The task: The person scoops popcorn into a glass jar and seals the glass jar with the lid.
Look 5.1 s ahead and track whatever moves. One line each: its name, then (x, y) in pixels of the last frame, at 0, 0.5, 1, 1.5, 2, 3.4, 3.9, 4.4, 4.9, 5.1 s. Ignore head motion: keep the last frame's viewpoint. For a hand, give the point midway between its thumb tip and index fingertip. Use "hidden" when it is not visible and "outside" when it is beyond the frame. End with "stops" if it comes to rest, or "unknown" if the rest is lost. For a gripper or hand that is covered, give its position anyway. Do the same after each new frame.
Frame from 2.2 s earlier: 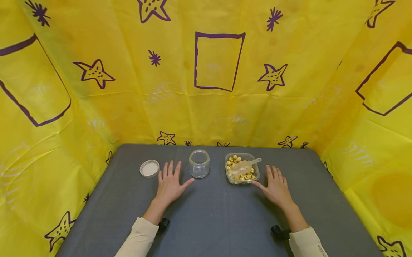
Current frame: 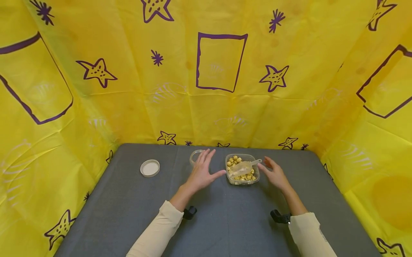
translucent plastic scoop: (245, 167) (245, 167) (245, 167) (245, 167) (245, 167) (257, 161) (258, 164) (255, 167) stops
left hand: (218, 161) (230, 167) (231, 171) stops
right hand: (261, 160) (262, 159) (261, 159) (259, 159) (258, 159) (268, 148) (266, 152) (263, 157) (265, 159) (265, 162)

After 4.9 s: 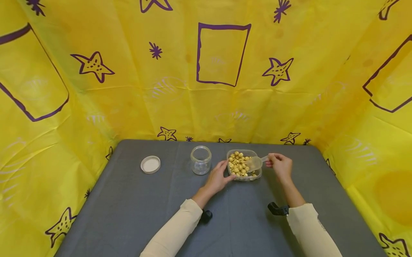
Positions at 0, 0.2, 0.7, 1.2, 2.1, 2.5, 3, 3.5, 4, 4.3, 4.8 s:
translucent plastic scoop: (255, 163) (254, 165) (252, 167) (252, 166) (253, 166) (255, 164) (256, 161) (256, 160) (256, 158) (255, 155) (254, 150)
right hand: (268, 155) (267, 158) (265, 162) (265, 162) (266, 163) (270, 162) (271, 160) (272, 158) (271, 155) (270, 152) (269, 146)

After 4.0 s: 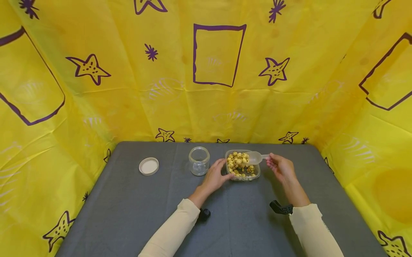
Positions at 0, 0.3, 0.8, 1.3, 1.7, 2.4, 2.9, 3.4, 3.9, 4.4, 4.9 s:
translucent plastic scoop: (254, 158) (253, 155) (251, 150) (246, 147) (240, 147) (228, 146) (223, 146) (220, 147) (218, 146) (214, 147) (211, 148)
left hand: (229, 167) (229, 165) (229, 160) (223, 155) (214, 153) (199, 152) (193, 155) (194, 157) stops
right hand: (269, 155) (268, 152) (266, 146) (263, 143) (256, 143) (244, 141) (238, 140) (235, 140) (231, 138) (226, 136) (220, 135)

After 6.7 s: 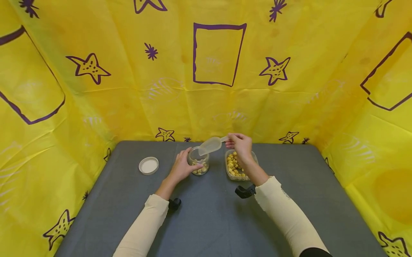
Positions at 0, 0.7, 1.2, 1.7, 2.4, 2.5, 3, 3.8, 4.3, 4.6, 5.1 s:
translucent plastic scoop: (212, 145) (222, 139) (232, 139) (243, 141) (254, 148) (255, 149) (257, 153) (257, 159) (252, 159) (250, 161) (249, 164)
left hand: (194, 157) (198, 150) (204, 148) (212, 149) (222, 157) (223, 158) (227, 164) (227, 168) stops
right hand: (226, 134) (239, 129) (251, 130) (262, 133) (273, 141) (274, 141) (274, 146) (270, 149) (265, 153) (263, 155) (261, 159)

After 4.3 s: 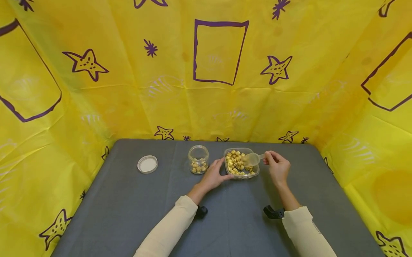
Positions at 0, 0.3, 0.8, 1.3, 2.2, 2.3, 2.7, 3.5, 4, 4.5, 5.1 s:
translucent plastic scoop: (252, 159) (251, 161) (249, 164) (247, 165) (245, 165) (246, 165) (245, 164) stops
right hand: (266, 153) (264, 155) (261, 159) stops

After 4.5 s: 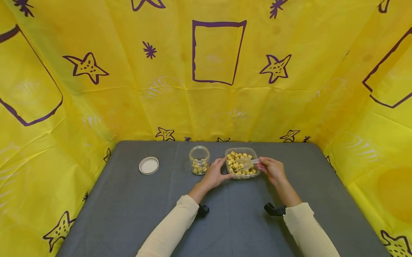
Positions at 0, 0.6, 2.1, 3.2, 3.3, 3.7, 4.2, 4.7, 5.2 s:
translucent plastic scoop: (246, 163) (248, 162) (254, 159) (252, 151) (252, 151) (250, 148) (245, 146) (241, 145) (234, 145)
left hand: (229, 167) (229, 167) (229, 167) (229, 158) (228, 157) (227, 153) (222, 150) (214, 149) (204, 149)
right hand: (259, 159) (262, 159) (270, 156) (269, 147) (268, 147) (267, 143) (263, 140) (258, 140) (251, 140)

